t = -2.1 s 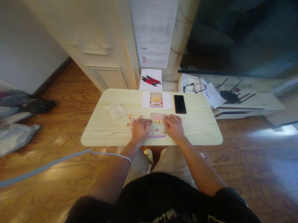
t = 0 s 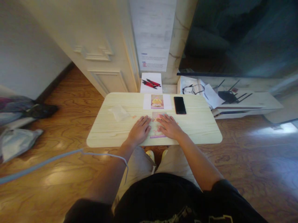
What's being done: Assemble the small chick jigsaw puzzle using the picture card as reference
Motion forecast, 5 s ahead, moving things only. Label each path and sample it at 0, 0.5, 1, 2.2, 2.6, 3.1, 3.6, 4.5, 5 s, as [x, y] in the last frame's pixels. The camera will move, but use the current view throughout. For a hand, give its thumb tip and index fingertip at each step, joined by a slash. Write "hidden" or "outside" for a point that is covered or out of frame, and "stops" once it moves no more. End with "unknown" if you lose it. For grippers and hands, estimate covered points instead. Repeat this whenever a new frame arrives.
left hand: [149, 127]/[151, 119] [145, 130]/[145, 120] [151, 129]/[152, 120] [152, 124]/[153, 119] [156, 126]/[156, 119] stops
right hand: [161, 127]/[157, 120] [173, 130]/[168, 123] [170, 127]/[167, 119] [170, 122]/[170, 120] [170, 122]/[170, 121] [167, 121]/[165, 119] [166, 122]/[164, 119] [162, 123]/[161, 121] [164, 123]/[162, 122]

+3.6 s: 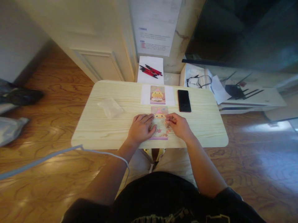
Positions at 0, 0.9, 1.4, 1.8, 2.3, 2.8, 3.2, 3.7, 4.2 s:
left hand: [156, 126]/[156, 118] [155, 126]/[157, 119] [154, 126]/[157, 119] [153, 126]/[157, 119] [154, 131]/[159, 126] stops
right hand: [168, 122]/[166, 118] [162, 122]/[162, 120] [165, 123]/[162, 121] [158, 125]/[160, 126] [182, 122]/[179, 120] [173, 123]/[171, 122] [170, 122]/[169, 122] [168, 123]/[166, 122] [165, 125]/[165, 123]

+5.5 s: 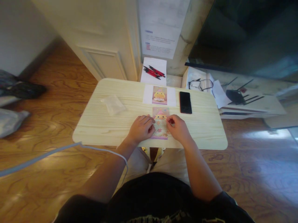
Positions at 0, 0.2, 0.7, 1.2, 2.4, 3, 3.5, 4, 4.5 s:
left hand: [152, 126]/[154, 124] [153, 127]/[156, 124] [154, 128]/[159, 123] [155, 126]/[158, 118] [145, 121]/[149, 120] [135, 125]/[137, 122] [140, 136]/[146, 132] [136, 136]/[138, 133] [144, 132]/[148, 124]
right hand: [169, 123]/[167, 122] [171, 121]/[168, 119] [170, 121]/[166, 119] [169, 119]/[164, 117] [170, 121]/[168, 120] [152, 130]/[152, 128] [151, 127]/[149, 126] [155, 130]/[148, 128] [168, 129]/[163, 124]

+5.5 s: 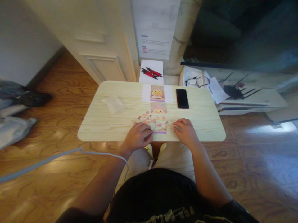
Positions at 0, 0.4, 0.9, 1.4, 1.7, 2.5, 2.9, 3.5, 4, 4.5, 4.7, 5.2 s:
left hand: [150, 136]/[153, 134] [154, 141]/[157, 138] [137, 132]/[138, 126] [138, 132]/[141, 126] [140, 132]/[143, 126] [137, 127]/[139, 119] [134, 126]/[138, 120] [142, 126]/[146, 121] [141, 127]/[145, 122] [139, 126]/[144, 121] [139, 126]/[145, 121] [143, 126]/[147, 121]
right hand: [175, 127]/[172, 125] [170, 136]/[164, 131] [169, 134]/[163, 129] [162, 132]/[159, 126] [160, 131]/[156, 126] [145, 134]/[144, 124] [139, 135]/[138, 125] [161, 127]/[156, 123] [158, 124]/[158, 123] [147, 126]/[145, 126] [150, 124]/[148, 122] [163, 123]/[160, 121]

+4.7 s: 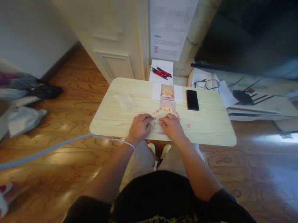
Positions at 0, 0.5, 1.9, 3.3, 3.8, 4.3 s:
small pink puzzle piece: [189, 126] hidden [190, 124] [188, 125] [179, 116] hidden
left hand: [149, 124]/[154, 120] [152, 124]/[157, 119] [155, 124]/[157, 121] stops
right hand: [160, 123]/[158, 121] [173, 123]/[170, 120] [193, 124]/[188, 122] [189, 127]/[188, 124] [179, 119]/[179, 115] [180, 119]/[180, 119]

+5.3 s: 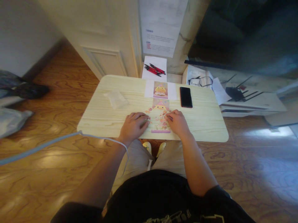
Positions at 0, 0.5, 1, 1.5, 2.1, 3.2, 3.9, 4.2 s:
right hand: [168, 118]/[165, 117] [162, 116]/[162, 116] [155, 113]/[153, 112] [164, 117]/[161, 117] [168, 123]/[166, 122] [168, 124]/[166, 123] [170, 122]/[167, 121] [169, 122]/[166, 121]

